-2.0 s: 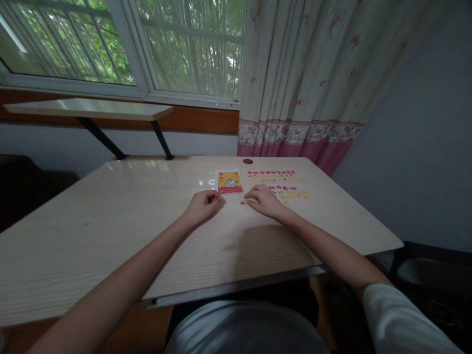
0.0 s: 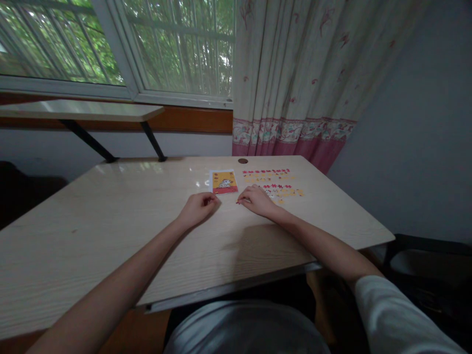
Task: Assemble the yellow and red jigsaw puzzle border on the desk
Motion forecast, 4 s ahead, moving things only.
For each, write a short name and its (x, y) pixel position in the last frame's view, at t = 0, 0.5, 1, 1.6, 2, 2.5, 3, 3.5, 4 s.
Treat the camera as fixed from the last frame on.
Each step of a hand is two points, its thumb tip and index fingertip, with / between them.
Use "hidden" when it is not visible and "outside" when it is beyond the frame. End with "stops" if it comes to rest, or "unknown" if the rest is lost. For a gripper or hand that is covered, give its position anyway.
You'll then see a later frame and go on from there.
yellow puzzle piece with red mark: hidden hidden hidden hidden hidden (245, 177) (245, 176) (232, 185) (225, 197)
right hand: (239, 201)/(239, 203) (240, 200)/(238, 203) (258, 184)/(256, 184) (295, 178)/(292, 177) (265, 177)/(261, 178) (249, 178)/(244, 178) (249, 179)/(244, 178) (232, 186)/(231, 184) (224, 200)/(227, 198)

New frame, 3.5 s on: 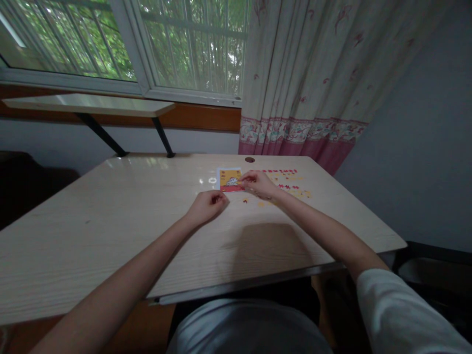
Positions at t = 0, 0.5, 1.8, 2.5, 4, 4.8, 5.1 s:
yellow puzzle piece with red mark: (240, 183) (233, 195) (234, 198) hidden (225, 202) (211, 201) (211, 201)
left hand: (226, 200)/(227, 204) (232, 201)/(231, 204) (230, 199)/(229, 203) (239, 210)/(243, 200) (224, 204)/(227, 203) (203, 195)/(205, 195) (204, 197)/(204, 199)
right hand: (240, 184)/(239, 182) (233, 198)/(236, 196) (234, 205)/(232, 198) (252, 194)/(251, 189) (250, 200)/(248, 198) (252, 195)/(249, 196) (255, 194)/(253, 195)

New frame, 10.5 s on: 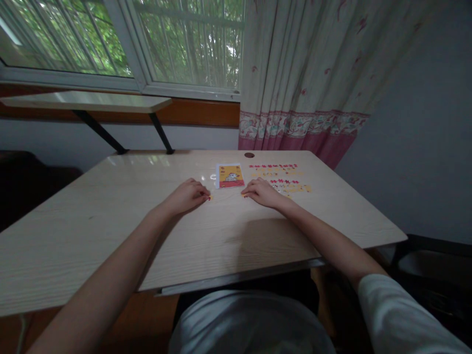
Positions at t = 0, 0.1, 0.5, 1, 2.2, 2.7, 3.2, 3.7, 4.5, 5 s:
yellow and red puzzle section: (245, 196) (245, 196) (246, 196) (246, 196) (238, 197) (227, 199) (240, 197) stops
yellow puzzle piece with red mark: (209, 198) (210, 198) (210, 198) (211, 197) (227, 198) (219, 193) (211, 194) stops
left hand: (208, 197)/(209, 198) (208, 196)/(210, 198) (208, 195)/(209, 198) (207, 196)/(209, 198) (229, 198)/(230, 200) (216, 189)/(217, 193) (208, 195)/(206, 200) (206, 195)/(205, 196) stops
right hand: (246, 194)/(242, 195) (247, 193)/(241, 194) (251, 190)/(246, 193) (245, 198)/(245, 195) (238, 198)/(237, 197) (234, 200)/(228, 198) (244, 201)/(239, 201) (246, 194)/(243, 193) (250, 189)/(248, 190) (251, 188)/(250, 190)

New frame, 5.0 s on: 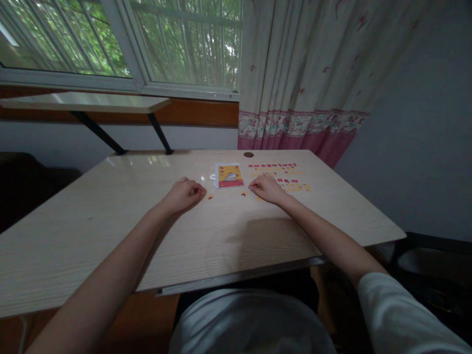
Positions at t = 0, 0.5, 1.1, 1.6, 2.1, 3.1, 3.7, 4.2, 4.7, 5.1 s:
small yellow puzzle piece: hidden hidden hidden hidden hidden hidden hidden (294, 170) (294, 169) (249, 175)
left hand: (202, 193)/(203, 195) (206, 195)/(207, 195) (206, 196)/(208, 196) (206, 195)/(208, 195) (207, 194)/(208, 196) (206, 193)/(205, 196) (206, 193)/(205, 196) (206, 193)/(205, 196) (206, 193)/(205, 196) (214, 190)/(215, 193)
right hand: (251, 187)/(250, 189) (245, 194)/(243, 193) (247, 192)/(244, 193) (246, 193)/(244, 193) (247, 192)/(244, 192) (298, 169)/(296, 168) (297, 169)/(296, 168) (291, 167)/(296, 168) (292, 168)/(293, 168) (250, 173)/(249, 172)

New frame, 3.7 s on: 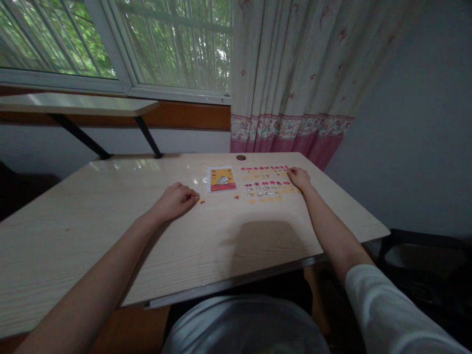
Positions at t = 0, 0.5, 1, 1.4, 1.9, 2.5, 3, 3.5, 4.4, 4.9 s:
small yellow puzzle piece: hidden (286, 173) (286, 172) (241, 178) (215, 195) (214, 194) (214, 193) (218, 193) (239, 201) (240, 198)
left hand: (198, 198)/(197, 201) (197, 198)/(197, 201) (197, 197)/(197, 200) (205, 195)/(207, 197) (208, 195)/(209, 197) (209, 193)/(209, 196) (210, 193)/(207, 196) (203, 189)/(203, 192) stops
right hand: (288, 171)/(288, 171) (283, 170)/(288, 170) (284, 170)/(285, 170) (242, 176)/(241, 175) (214, 196)/(212, 195) (215, 193)/(214, 190) (214, 197)/(214, 191) (219, 195)/(218, 190) (243, 203)/(240, 203) (244, 201)/(243, 201)

